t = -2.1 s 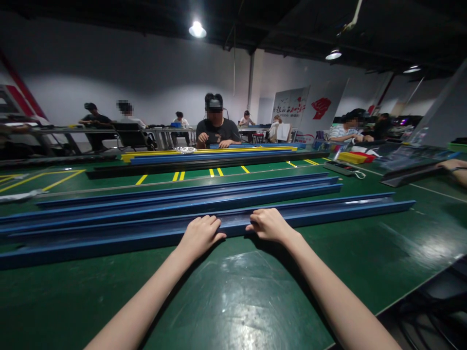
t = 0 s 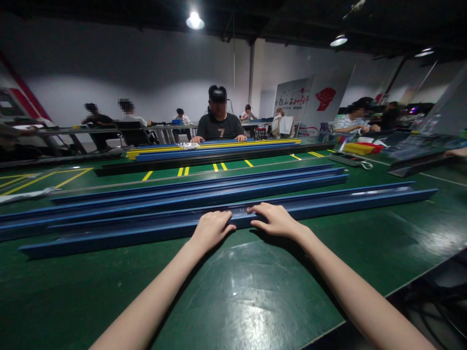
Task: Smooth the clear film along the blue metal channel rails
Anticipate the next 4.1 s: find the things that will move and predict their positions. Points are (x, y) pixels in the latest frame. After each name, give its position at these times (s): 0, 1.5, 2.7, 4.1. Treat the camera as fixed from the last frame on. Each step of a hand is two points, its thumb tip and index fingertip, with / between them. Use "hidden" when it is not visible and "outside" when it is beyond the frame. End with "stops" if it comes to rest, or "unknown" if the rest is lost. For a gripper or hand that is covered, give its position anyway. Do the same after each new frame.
long blue metal channel rail: (250, 214) (259, 212) (275, 214) (275, 213)
left hand: (234, 226)/(231, 219) (236, 223)/(229, 220) (239, 228)/(237, 221) (229, 231)/(229, 230)
right hand: (253, 223)/(248, 213) (249, 220)/(254, 219) (268, 221)/(275, 222) (249, 232)/(244, 221)

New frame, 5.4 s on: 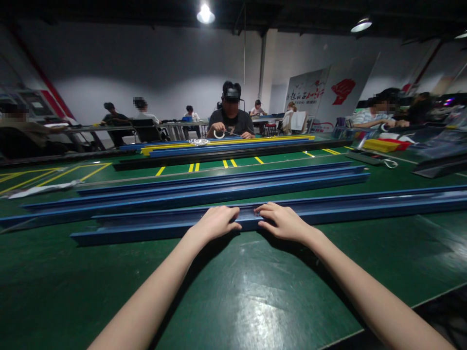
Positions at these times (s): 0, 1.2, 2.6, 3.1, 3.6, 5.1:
long blue metal channel rail: (288, 211) (304, 210) stops
right hand: (260, 223)/(255, 219) (281, 219)/(284, 222) (261, 229)/(256, 217) (261, 228)/(256, 218) (261, 228)/(256, 217) (261, 226)/(265, 223)

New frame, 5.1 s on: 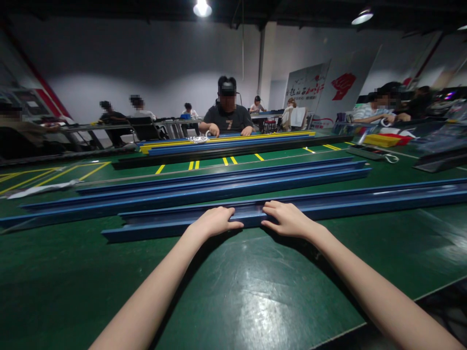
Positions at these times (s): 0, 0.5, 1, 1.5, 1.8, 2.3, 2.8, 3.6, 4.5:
long blue metal channel rail: (306, 206) (305, 207) (306, 207) (306, 207) (307, 206) (308, 206) (307, 206) (317, 207) (312, 209)
left hand: (244, 225)/(233, 221) (243, 226)/(234, 220) (243, 225)/(234, 221) (243, 225)/(234, 220) (244, 226)/(234, 221) (243, 226)/(234, 220) (243, 226)/(234, 220) (242, 226)/(232, 219) (209, 226)/(205, 221)
right hand: (263, 222)/(266, 219) (263, 223)/(265, 219) (263, 223)/(265, 219) (262, 222)/(265, 220) (263, 222)/(264, 219) (263, 222)/(265, 220) (262, 222)/(265, 221) (258, 221)/(262, 218) (235, 221)/(237, 217)

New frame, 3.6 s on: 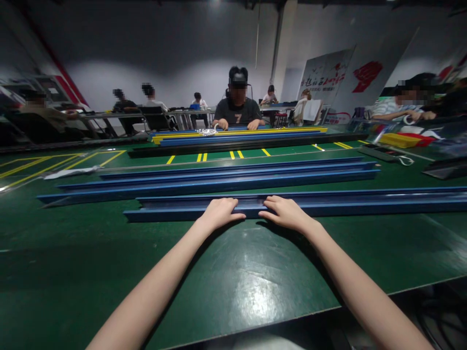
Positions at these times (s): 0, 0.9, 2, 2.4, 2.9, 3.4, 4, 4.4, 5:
long blue metal channel rail: (317, 204) (311, 205) (312, 207) (309, 206) (308, 206) (304, 206) (300, 207) stops
left hand: (245, 216)/(236, 209) (215, 214)/(212, 209) (216, 214)/(210, 210) (217, 215)/(210, 209) (216, 215)/(211, 207) (216, 215)/(207, 208) (216, 214)/(205, 211) stops
right hand: (260, 213)/(264, 211) (238, 211)/(241, 208) (257, 210)/(259, 211) (241, 215)/(246, 211) (242, 214)/(244, 209) (242, 214)/(244, 209) (243, 211)/(247, 209) stops

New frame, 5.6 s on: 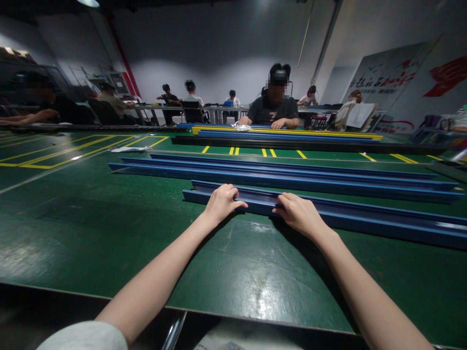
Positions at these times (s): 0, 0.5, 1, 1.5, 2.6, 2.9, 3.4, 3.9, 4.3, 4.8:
right hand: (276, 208)/(280, 208) (276, 209)/(280, 208) (275, 209)/(279, 208) (276, 208)/(280, 209) (292, 213)/(299, 213) (274, 214)/(282, 213) (271, 213)/(276, 210) (271, 212)/(273, 211) (272, 212)/(273, 211) (272, 212)/(266, 203)

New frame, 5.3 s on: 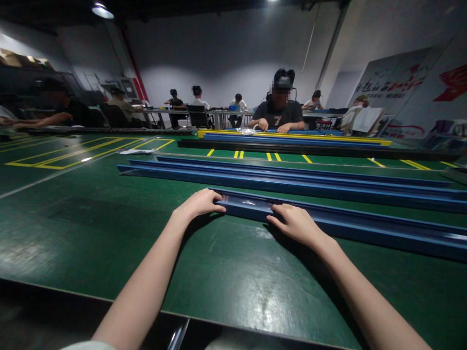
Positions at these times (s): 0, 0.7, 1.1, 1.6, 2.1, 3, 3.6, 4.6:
long blue metal channel rail: (355, 226) (342, 222) (335, 222) (338, 222) (336, 221) (359, 226) (386, 230) (356, 220)
left hand: (225, 210)/(220, 209) (219, 209)/(210, 208) (219, 210)/(212, 206) (219, 209)/(215, 201) (219, 209)/(216, 202) (243, 219)/(236, 210) (300, 228)/(294, 221) (277, 211)/(273, 212)
right hand: (270, 217)/(270, 213) (241, 213)/(248, 211) (237, 211)/(244, 210) (239, 210)/(243, 213) (241, 211)/(237, 209) (257, 214)/(260, 217) (322, 225)/(325, 231) (331, 221)/(335, 223)

